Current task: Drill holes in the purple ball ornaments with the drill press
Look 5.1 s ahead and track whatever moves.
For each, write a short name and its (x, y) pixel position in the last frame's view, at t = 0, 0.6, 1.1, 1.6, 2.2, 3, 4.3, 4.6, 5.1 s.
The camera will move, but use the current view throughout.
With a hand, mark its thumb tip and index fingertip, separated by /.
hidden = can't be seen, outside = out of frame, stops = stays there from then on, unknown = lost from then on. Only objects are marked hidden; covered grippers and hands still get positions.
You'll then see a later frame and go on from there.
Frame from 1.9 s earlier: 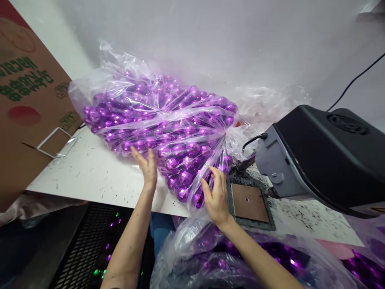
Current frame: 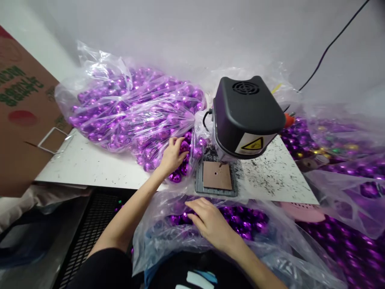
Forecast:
drill press lever with red knob: (289, 120) (289, 120) (289, 120) (289, 120) (289, 120) (296, 118) (267, 183) (271, 182) (289, 121)
purple ball ornament: (184, 147) (168, 171) (201, 176) (215, 170) (217, 172) stops
left hand: (187, 151)/(185, 138) (171, 170)/(165, 163) (200, 174)/(200, 165) (219, 174)/(214, 163) (222, 177)/(218, 165) (223, 176)/(219, 163) stops
right hand: (189, 214)/(184, 205) (184, 187)/(180, 174) (203, 205)/(198, 195) (232, 202)/(225, 193) (235, 198)/(229, 190) (278, 97)/(279, 122) (256, 174)/(255, 166) (263, 169)/(256, 164) (287, 143)/(280, 138)

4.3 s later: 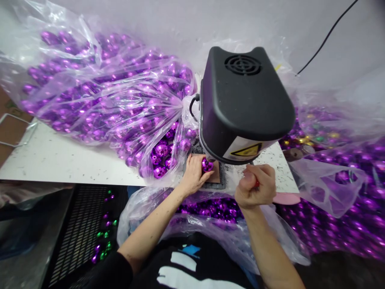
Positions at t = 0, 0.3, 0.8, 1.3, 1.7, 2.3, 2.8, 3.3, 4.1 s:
drill press lever with red knob: (255, 183) (260, 183) (291, 115) stops
purple ball ornament: (207, 165) (208, 166) (208, 166) (200, 185) (206, 212) (211, 224) (208, 215) (206, 206) hidden
left hand: (212, 170)/(208, 157) (212, 170)/(208, 157) (212, 173)/(209, 159) (205, 193)/(199, 172) (211, 222)/(208, 198) (206, 231)/(207, 208) (193, 195)/(193, 189) (189, 212)/(192, 200) (175, 194)/(175, 188)
right hand: (245, 172)/(245, 164) (252, 170)/(246, 162) (284, 143)/(274, 134) (216, 216)/(216, 208) (186, 237)/(182, 222) (207, 233)/(207, 207) (207, 219)/(207, 201) (203, 212)/(205, 195) (216, 199)/(214, 192)

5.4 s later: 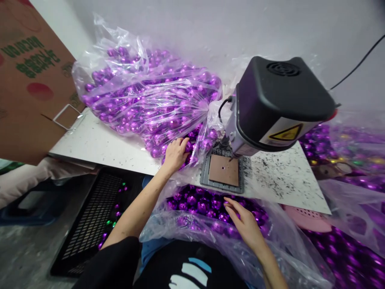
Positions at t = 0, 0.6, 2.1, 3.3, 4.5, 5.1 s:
drill press lever with red knob: (332, 113) (332, 113) (332, 113) (317, 163) (288, 179) (290, 179)
purple ball ornament: (188, 146) (219, 187) (225, 166) stops
left hand: (188, 151)/(188, 138) (220, 187)/(220, 177) (230, 171)/(227, 158) stops
right hand: (227, 208)/(224, 198) (217, 195)/(220, 179) (283, 183)/(279, 173) (303, 152)/(299, 153) (274, 170)/(272, 169) (279, 168)/(277, 162)

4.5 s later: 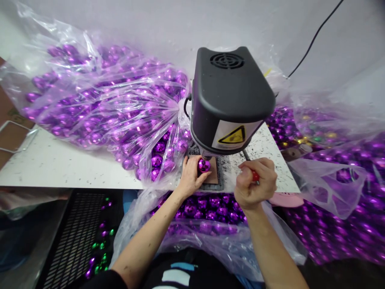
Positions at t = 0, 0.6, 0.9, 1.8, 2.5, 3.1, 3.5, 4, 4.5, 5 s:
drill press lever with red knob: (254, 175) (255, 176) (279, 108) (280, 109) (278, 107) stops
purple ball ornament: (204, 165) (204, 165) (203, 176) hidden hidden hidden hidden hidden hidden hidden
purple ball ornament: hidden hidden hidden hidden (162, 156) (182, 166) (185, 157) (180, 155) (183, 162) (186, 172)
left hand: (208, 171)/(204, 159) (209, 171)/(204, 159) (208, 183)/(205, 168) (169, 165)/(175, 156) (165, 160)/(165, 151) (185, 165)/(184, 157) (188, 154)/(187, 148) (183, 151)/(185, 142) (194, 148)/(194, 141) (181, 164)/(186, 160)
right hand: (241, 168)/(239, 167) (244, 166)/(242, 160) (271, 90)/(261, 104) (267, 91)/(263, 110) (273, 91)/(264, 109) (274, 90)/(265, 108) (275, 92)/(264, 109) (273, 92)/(265, 109) (277, 92)/(265, 109) (273, 93)/(265, 109)

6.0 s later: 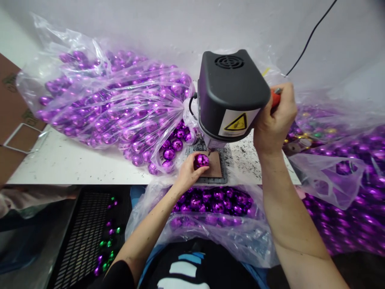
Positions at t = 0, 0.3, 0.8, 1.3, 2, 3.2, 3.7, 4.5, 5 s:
drill press lever with red knob: (275, 99) (276, 98) (278, 99) (270, 149) (261, 160) (245, 164) (275, 99) stops
purple ball ornament: (202, 162) (208, 162) (208, 161) (208, 160) (208, 160) (208, 160) (205, 171) hidden hidden
purple ball ornament: hidden hidden hidden hidden hidden hidden hidden (179, 139) (195, 163)
left hand: (206, 166)/(202, 154) (211, 166)/(209, 154) (213, 165)/(209, 155) (213, 165)/(209, 155) (213, 164)/(208, 156) (213, 164)/(207, 156) (210, 178)/(207, 163) (181, 143)/(179, 133) (198, 161)/(197, 154)
right hand: (268, 88)/(262, 101) (268, 88)/(262, 100) (265, 90)/(264, 103) (257, 144)/(257, 141) (246, 154)/(248, 149) (236, 159)/(238, 155) (265, 81)/(262, 99) (261, 85)/(262, 101) (262, 82)/(259, 98)

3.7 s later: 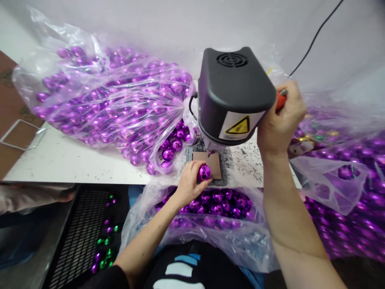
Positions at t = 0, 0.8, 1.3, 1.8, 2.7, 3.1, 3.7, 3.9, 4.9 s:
drill press lever with red knob: (280, 100) (280, 102) (279, 101) (279, 100) (284, 115) (263, 163) hidden hidden (285, 116)
purple ball ornament: hidden (178, 139) (194, 164) (202, 163) (206, 163) stops
left hand: (209, 180)/(207, 165) (181, 143)/(179, 134) (197, 163)/(196, 155) (208, 166)/(204, 154) (212, 167)/(207, 156) stops
right hand: (270, 81)/(266, 100) (265, 85)/(266, 102) (266, 83)/(263, 100) (269, 82)/(264, 100) (270, 105)/(266, 113) (246, 156)/(253, 150) unknown

